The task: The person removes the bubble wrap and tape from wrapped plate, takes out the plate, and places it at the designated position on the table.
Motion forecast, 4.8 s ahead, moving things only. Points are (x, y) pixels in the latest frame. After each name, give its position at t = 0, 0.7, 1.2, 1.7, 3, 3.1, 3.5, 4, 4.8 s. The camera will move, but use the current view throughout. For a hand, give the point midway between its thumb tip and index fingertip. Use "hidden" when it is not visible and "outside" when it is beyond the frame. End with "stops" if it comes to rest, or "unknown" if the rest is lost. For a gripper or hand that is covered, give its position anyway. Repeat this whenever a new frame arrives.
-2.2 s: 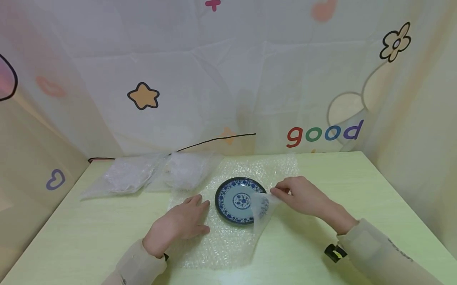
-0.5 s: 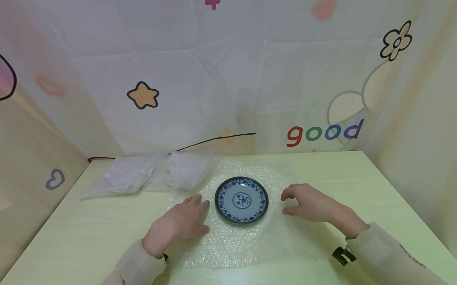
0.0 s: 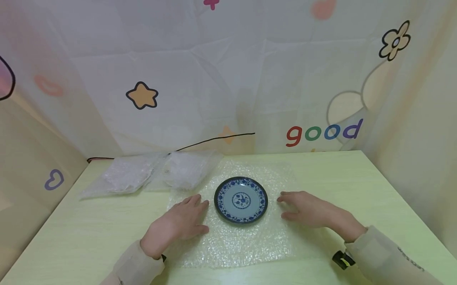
blue patterned plate: (241, 200) (241, 200) (241, 200) (241, 200) (241, 200) (241, 200) (241, 200) (247, 198) (267, 179)
right hand: (277, 206) (278, 207) (277, 207) (270, 192) (261, 189) (262, 189) (263, 190) (268, 187) (289, 175)

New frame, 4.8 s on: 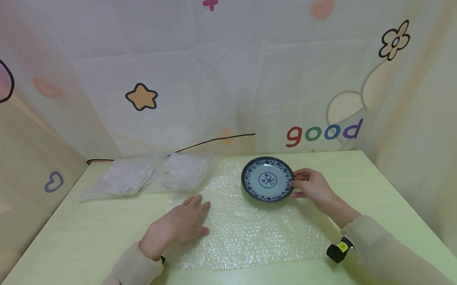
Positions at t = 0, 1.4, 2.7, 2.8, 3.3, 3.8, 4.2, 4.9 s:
blue patterned plate: (268, 180) (297, 175) (327, 169) (329, 169) (335, 170) stops
right hand: (289, 176) (317, 176) (344, 174) (345, 174) (351, 174) stops

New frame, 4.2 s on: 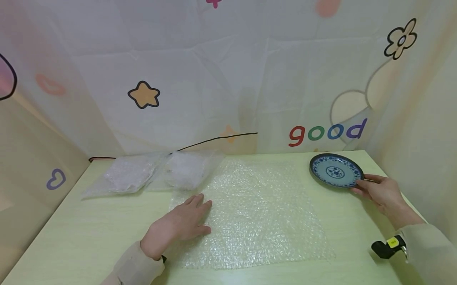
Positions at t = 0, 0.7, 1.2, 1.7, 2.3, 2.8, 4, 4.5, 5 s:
right hand: (355, 175) (355, 177) (355, 179) (349, 176) (331, 174) (311, 181) (279, 203) (278, 209) unknown

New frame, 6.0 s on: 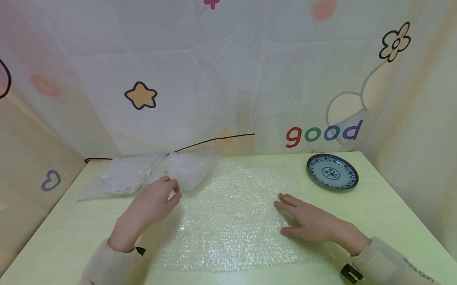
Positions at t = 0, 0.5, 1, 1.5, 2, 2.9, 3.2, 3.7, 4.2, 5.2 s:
bubble-wrapped plate bundle: (184, 170) (184, 170) (184, 170) (184, 171) (183, 174) (180, 177) (179, 177) (174, 181) (170, 185) (170, 186)
left hand: (184, 191) (174, 179) (174, 176) (173, 180) (173, 185) (172, 191) (172, 193) (174, 198) (170, 194) (161, 178)

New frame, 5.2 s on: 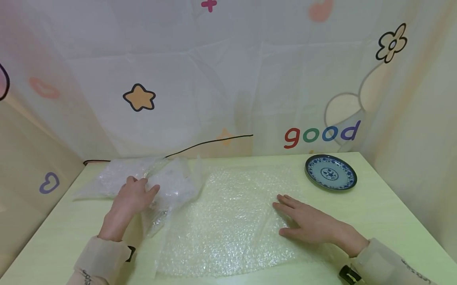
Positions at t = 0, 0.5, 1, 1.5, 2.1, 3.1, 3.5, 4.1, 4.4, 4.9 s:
bubble-wrapped plate bundle: (169, 188) (166, 191) (165, 193) (165, 192) (167, 194) (163, 190) (159, 188) (149, 185) (143, 184) (136, 180)
left hand: (159, 181) (153, 185) (147, 188) (149, 189) (150, 186) (151, 173) (148, 173) (135, 170) (128, 169) (121, 166)

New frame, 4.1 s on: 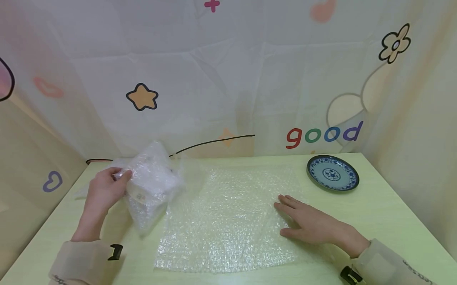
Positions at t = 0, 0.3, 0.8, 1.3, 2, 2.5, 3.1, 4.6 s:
bubble-wrapped plate bundle: (151, 184) (145, 182) (138, 178) (136, 177) (150, 181) (166, 188) (183, 193) (214, 200)
left hand: (137, 169) (131, 168) (124, 165) (122, 164) (134, 167) (152, 172) (170, 177) (197, 183)

